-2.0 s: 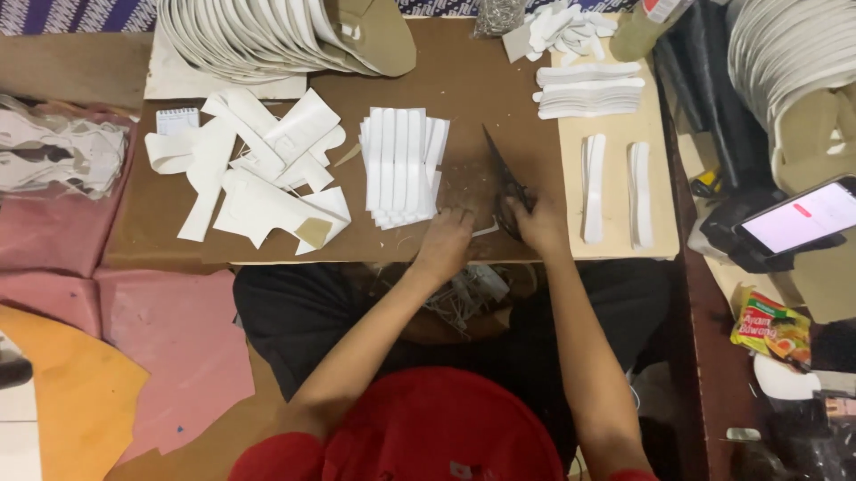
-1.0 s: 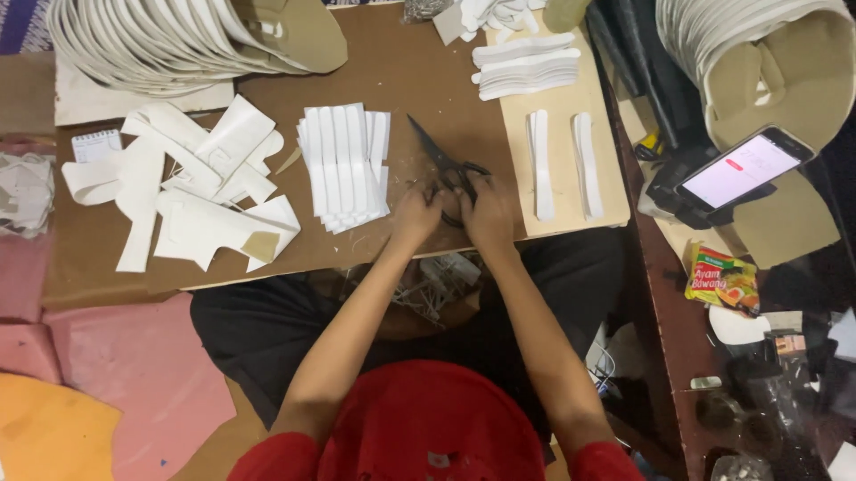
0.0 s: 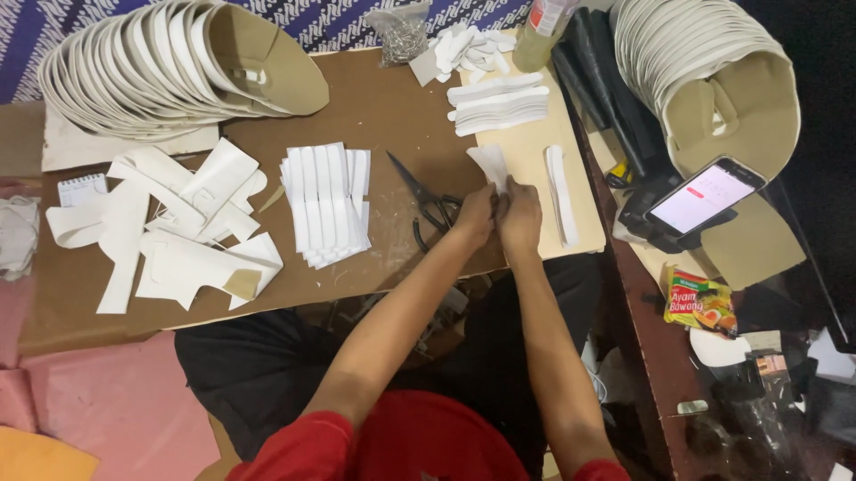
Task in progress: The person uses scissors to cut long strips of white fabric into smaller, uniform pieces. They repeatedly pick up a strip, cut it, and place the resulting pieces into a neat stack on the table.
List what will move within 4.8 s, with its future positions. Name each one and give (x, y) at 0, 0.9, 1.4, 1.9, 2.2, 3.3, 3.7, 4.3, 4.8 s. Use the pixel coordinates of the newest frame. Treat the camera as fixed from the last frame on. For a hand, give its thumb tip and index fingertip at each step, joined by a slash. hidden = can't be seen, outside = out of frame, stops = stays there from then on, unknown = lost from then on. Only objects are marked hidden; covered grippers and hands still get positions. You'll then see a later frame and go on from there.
bundle of narrow white strips: (496, 183) (487, 193) (489, 202) (489, 195) (487, 184) (379, 83) (375, 94) (385, 92) (376, 84)
bundle of narrow white strips: (560, 195) (568, 187) (552, 190) (502, 184) (497, 177) (387, 75) (389, 83) (390, 83) (377, 76)
left hand: (495, 180)/(495, 189) (484, 168)/(494, 180) (492, 178)/(498, 186) (500, 170)/(490, 183) (499, 165)/(486, 178) (384, 62)/(386, 80) (371, 76)/(385, 102) (371, 96)/(376, 66) (365, 97)/(362, 96)
right hand: (504, 196)/(509, 180) (571, 184)/(582, 181) (548, 199)/(563, 191) (507, 193)/(512, 179) (497, 206)/(510, 180) (407, 125)/(396, 81) (407, 125)/(393, 88) (402, 116)/(384, 84) (397, 108)/(393, 82)

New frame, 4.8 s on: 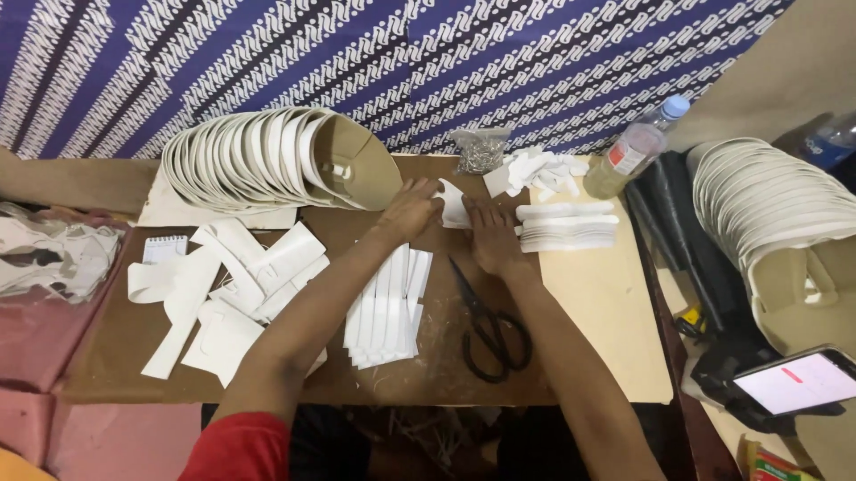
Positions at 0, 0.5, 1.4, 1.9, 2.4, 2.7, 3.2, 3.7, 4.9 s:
large black scissors: (479, 313) (479, 313) (479, 313) (476, 309) (476, 306) (479, 307) (481, 299) (502, 337) (465, 442)
stack of lined white fabric sheets: (387, 307) (387, 307) (387, 307) (386, 315) (392, 318) (395, 323) (368, 354) (361, 399) (361, 399)
lined white fabric piece: hidden hidden hidden hidden hidden hidden (381, 310) (381, 304) (455, 359)
left hand: (439, 215)/(436, 214) (442, 227)/(444, 203) (405, 239)/(396, 224) (416, 331)/(354, 286) (423, 305)/(362, 278) (408, 302)/(369, 280) (384, 310)/(335, 292) (366, 314)/(352, 312) (455, 413)/(453, 366)
right hand: (467, 230)/(467, 206) (476, 235)/(465, 205) (468, 271)/(481, 247) (477, 347)/(501, 326) (479, 341)/(503, 337) (480, 340)/(504, 338) (479, 334)/(506, 322) (471, 364)/(490, 354) outside/(442, 480)

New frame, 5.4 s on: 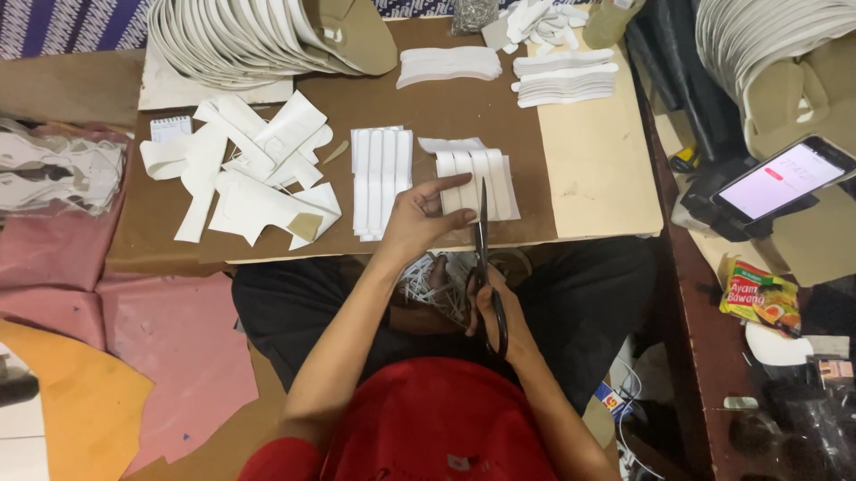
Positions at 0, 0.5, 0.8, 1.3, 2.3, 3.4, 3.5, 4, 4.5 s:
large black scissors: (484, 259) (484, 261) (479, 261) (484, 250) (472, 251) (474, 233) (473, 231) (469, 229) (474, 214)
left hand: (473, 221)/(466, 182) (473, 222)/(464, 180) (461, 216)/(451, 170) (474, 219)/(465, 170) (455, 193)/(444, 154) (459, 207)/(449, 171) (457, 208)/(448, 170) (454, 182)/(441, 139) (465, 187)/(453, 143)
right hand: (487, 281)/(465, 294) (487, 278)/(467, 300) (481, 283)/(470, 313) (488, 268)/(471, 298) (469, 273)/(463, 294) (480, 237)/(460, 277) (476, 232)/(458, 274) (472, 235)/(462, 271) (478, 214)/(462, 256)

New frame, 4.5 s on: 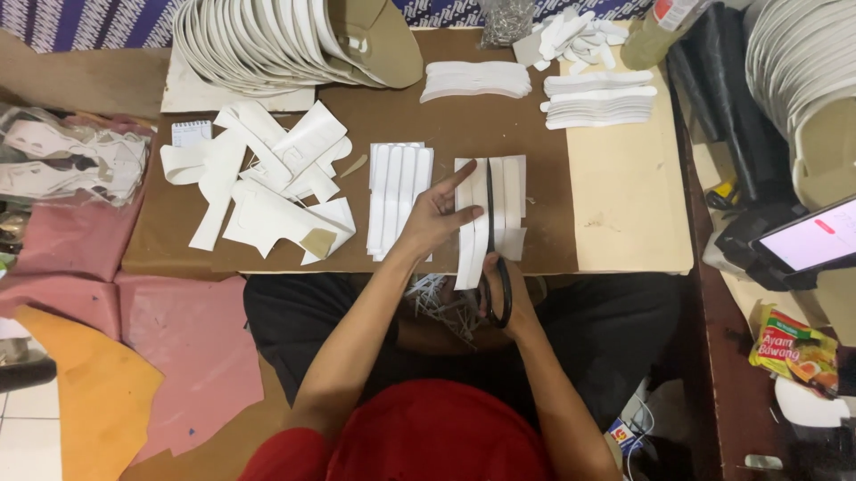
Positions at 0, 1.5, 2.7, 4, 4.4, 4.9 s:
large black scissors: (492, 244) (498, 263) (517, 284) (501, 285) stops
lined white fabric piece: (481, 216) (464, 223) (474, 203) (486, 191) (490, 202) (493, 205)
left hand: (484, 214)/(475, 166) (492, 230)/(482, 237) (480, 182)/(456, 130) (491, 235)/(482, 189) (483, 237)/(486, 189) (482, 228)/(484, 181)
right hand: (496, 246)/(476, 283) (512, 310)/(462, 292) (540, 312)/(497, 335) (503, 310)/(469, 312) (514, 313)/(474, 322) (504, 318)/(482, 332)

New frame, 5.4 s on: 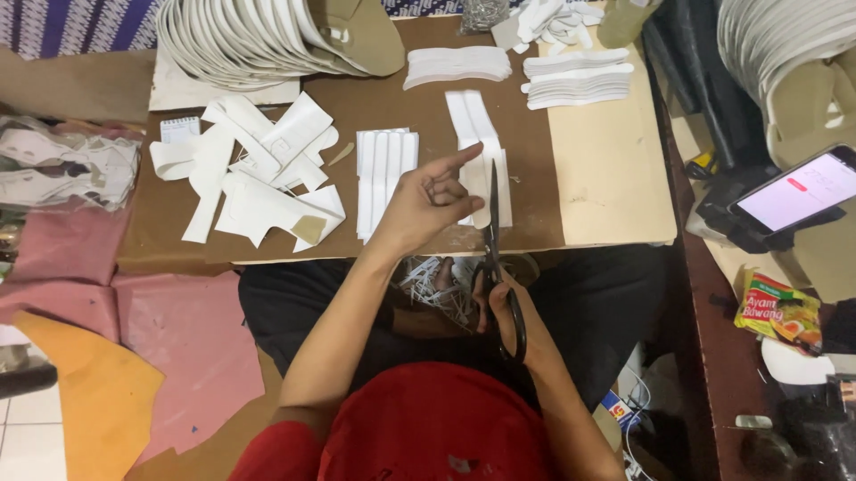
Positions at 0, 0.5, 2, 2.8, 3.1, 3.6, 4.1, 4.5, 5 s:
large black scissors: (494, 251) (492, 250) (487, 257) (495, 242) (496, 241) (495, 242) (499, 240) (499, 242) (502, 229)
lined white fabric piece: (479, 154) (481, 162) (474, 170) (486, 197) (488, 199) (484, 203) (488, 221) (487, 225) (491, 230)
left hand: (475, 208)/(475, 157) (476, 215)/(473, 159) (468, 208)/(460, 157) (480, 228)/(473, 175) (484, 231)/(477, 177) (482, 232)/(474, 178) (479, 217)/(474, 174) (480, 221)/(475, 175) (482, 224)/(481, 179)
right hand: (503, 281)/(471, 297) (503, 282)/(472, 297) (481, 283)/(464, 306) (490, 268)/(464, 269) (495, 268)/(465, 295) (485, 278)/(468, 274) (498, 267)/(466, 259) (494, 264)/(471, 308) (513, 256)/(479, 242)

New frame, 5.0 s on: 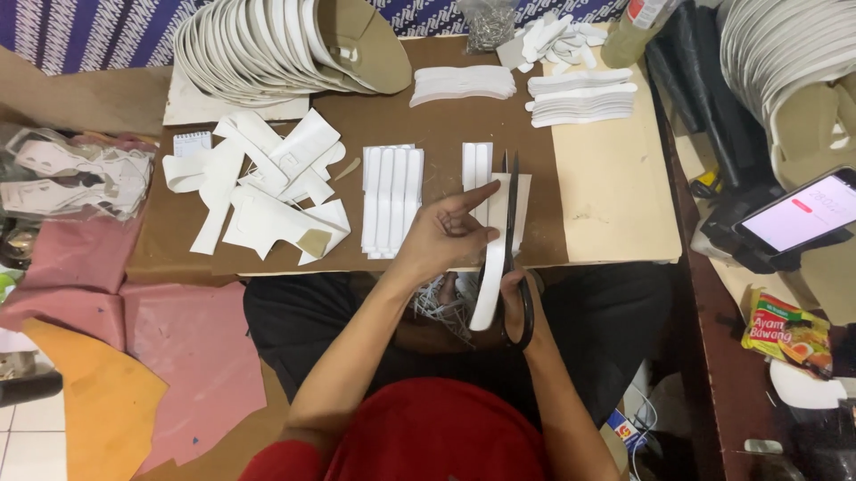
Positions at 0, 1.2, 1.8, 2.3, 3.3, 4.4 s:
large black scissors: (510, 244) (515, 209) (517, 212) (520, 213) (526, 212) (584, 226)
lined white fabric piece: (498, 246) (470, 201) (457, 200) (450, 202) (436, 193) (541, 232)
left hand: (489, 240)/(488, 196) (510, 167)/(509, 175) (506, 175)/(501, 180) (509, 181)/(503, 186) (502, 188)/(497, 185) (555, 206)/(549, 204)
right hand: (520, 272)/(486, 257) (522, 227)/(498, 264) (532, 231)/(504, 259) (536, 232)/(508, 259) (533, 229)/(530, 278) (573, 254)/(603, 247)

